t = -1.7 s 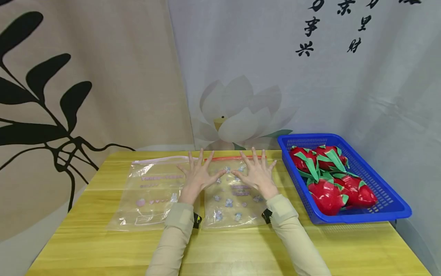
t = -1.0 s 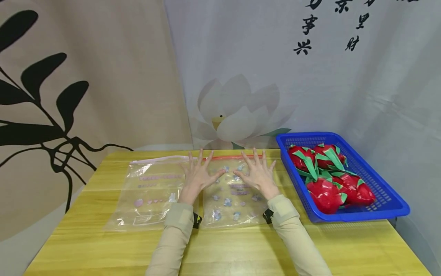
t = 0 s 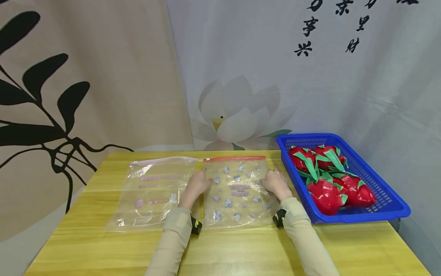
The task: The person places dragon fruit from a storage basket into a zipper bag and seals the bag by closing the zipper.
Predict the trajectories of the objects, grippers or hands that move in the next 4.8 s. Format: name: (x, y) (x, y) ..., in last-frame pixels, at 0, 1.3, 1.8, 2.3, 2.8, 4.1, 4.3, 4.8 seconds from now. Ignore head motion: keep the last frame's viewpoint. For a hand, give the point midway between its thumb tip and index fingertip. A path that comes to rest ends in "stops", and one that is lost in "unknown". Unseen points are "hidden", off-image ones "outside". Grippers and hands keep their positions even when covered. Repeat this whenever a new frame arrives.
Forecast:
clear zipper bag with red seal: (236, 191) (233, 165) (229, 152) (228, 156) (225, 161) (230, 176) (230, 178) (235, 173)
left hand: (205, 172) (195, 150) (188, 144) (184, 146) (201, 135) (217, 141) (218, 150) (204, 151)
right hand: (260, 179) (262, 147) (264, 145) (260, 153) (257, 158) (239, 141) (245, 138) (265, 131)

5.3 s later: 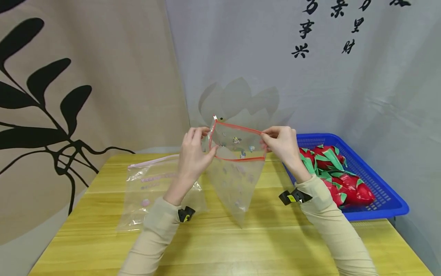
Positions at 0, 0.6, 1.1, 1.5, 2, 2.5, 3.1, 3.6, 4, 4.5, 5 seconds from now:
clear zipper bag with red seal: (236, 169) (229, 160) stops
left hand: (210, 141) (198, 139) (204, 140) (196, 139) (199, 137) (197, 139) (199, 141) (201, 142) (201, 141) (206, 136) (207, 136)
right hand: (256, 135) (256, 136) (253, 137) (257, 137) (251, 140) (251, 141) (252, 141) (255, 142) (256, 142) (261, 144) (294, 147)

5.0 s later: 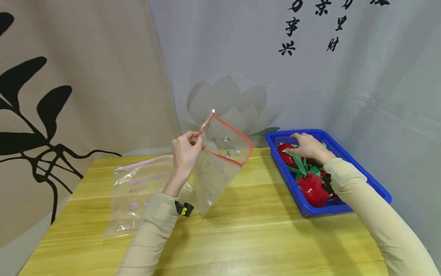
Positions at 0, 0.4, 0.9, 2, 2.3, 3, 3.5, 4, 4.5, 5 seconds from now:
clear zipper bag with red seal: (219, 160) (220, 161) (220, 160) (219, 161) (218, 160) (221, 161) (218, 169) (212, 167) stops
red dragon fruit with green leaves: (289, 155) (289, 154) (288, 153) (282, 132) (280, 120) (247, 105) (227, 127) (229, 146) (232, 150) (231, 160)
left hand: (197, 136) (198, 137) (197, 138) (196, 137) (196, 136) (201, 134) (203, 133) (202, 132) (209, 133) (211, 133)
right hand: (284, 144) (280, 152) (279, 150) (276, 136) (275, 125) (241, 109) (220, 122) (222, 144) (225, 154) (225, 168)

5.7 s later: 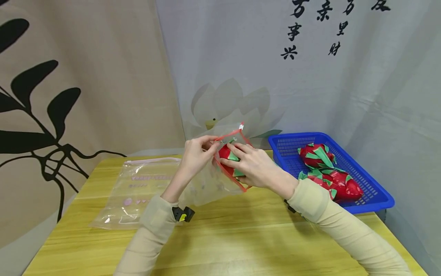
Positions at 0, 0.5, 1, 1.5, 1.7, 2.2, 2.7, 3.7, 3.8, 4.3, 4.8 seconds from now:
clear zipper bag with red seal: (214, 172) (215, 173) (216, 169) (230, 161) (227, 159) (226, 156) (232, 172) (225, 164) stops
red dragon fruit with green leaves: (233, 159) (233, 160) (235, 159) (230, 173) (220, 173) (220, 173) (233, 196) (221, 185) stops
left hand: (216, 141) (213, 147) (209, 140) (206, 138) (198, 137) (194, 133) (195, 137) (191, 133) stops
right hand: (225, 170) (226, 171) (226, 166) (239, 159) (248, 145) (254, 139) (256, 138) (251, 138) (251, 136) (252, 136) (305, 137)

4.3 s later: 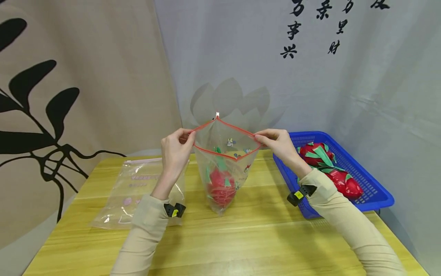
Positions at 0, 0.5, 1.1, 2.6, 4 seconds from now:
red dragon fruit with green leaves: (345, 184) (345, 184) (344, 184) (363, 163) (256, 129)
right hand: (251, 135) (305, 137) (332, 174) (344, 158) (252, 130)

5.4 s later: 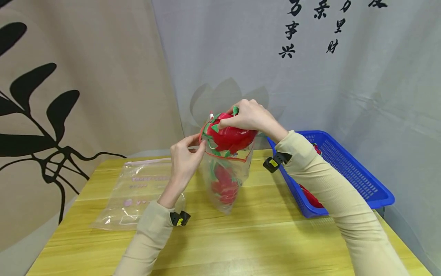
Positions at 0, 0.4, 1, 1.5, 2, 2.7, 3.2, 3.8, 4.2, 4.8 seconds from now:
clear zipper bag with red seal: (226, 170) (222, 170) (223, 170) (220, 169) (218, 168) (216, 181) (218, 182) (219, 182) (218, 182) (222, 167)
red dragon fruit with green leaves: (225, 185) (224, 186) (225, 186) (223, 191) (221, 189) (217, 207) (218, 207) (220, 205) (219, 206) (218, 196)
red dragon fruit with green leaves: (230, 133) (226, 136) (226, 144) (221, 162) (221, 161) (218, 171) (218, 171) (219, 169) (219, 170) (219, 165)
left hand: (200, 138) (195, 142) (199, 145) (192, 142) (187, 141) (188, 140) (206, 176) (205, 188) (203, 183) (182, 161)
right hand: (220, 125) (223, 126) (217, 140) (210, 148) (238, 145) (234, 153) (231, 155) (223, 131) (214, 129) (248, 124)

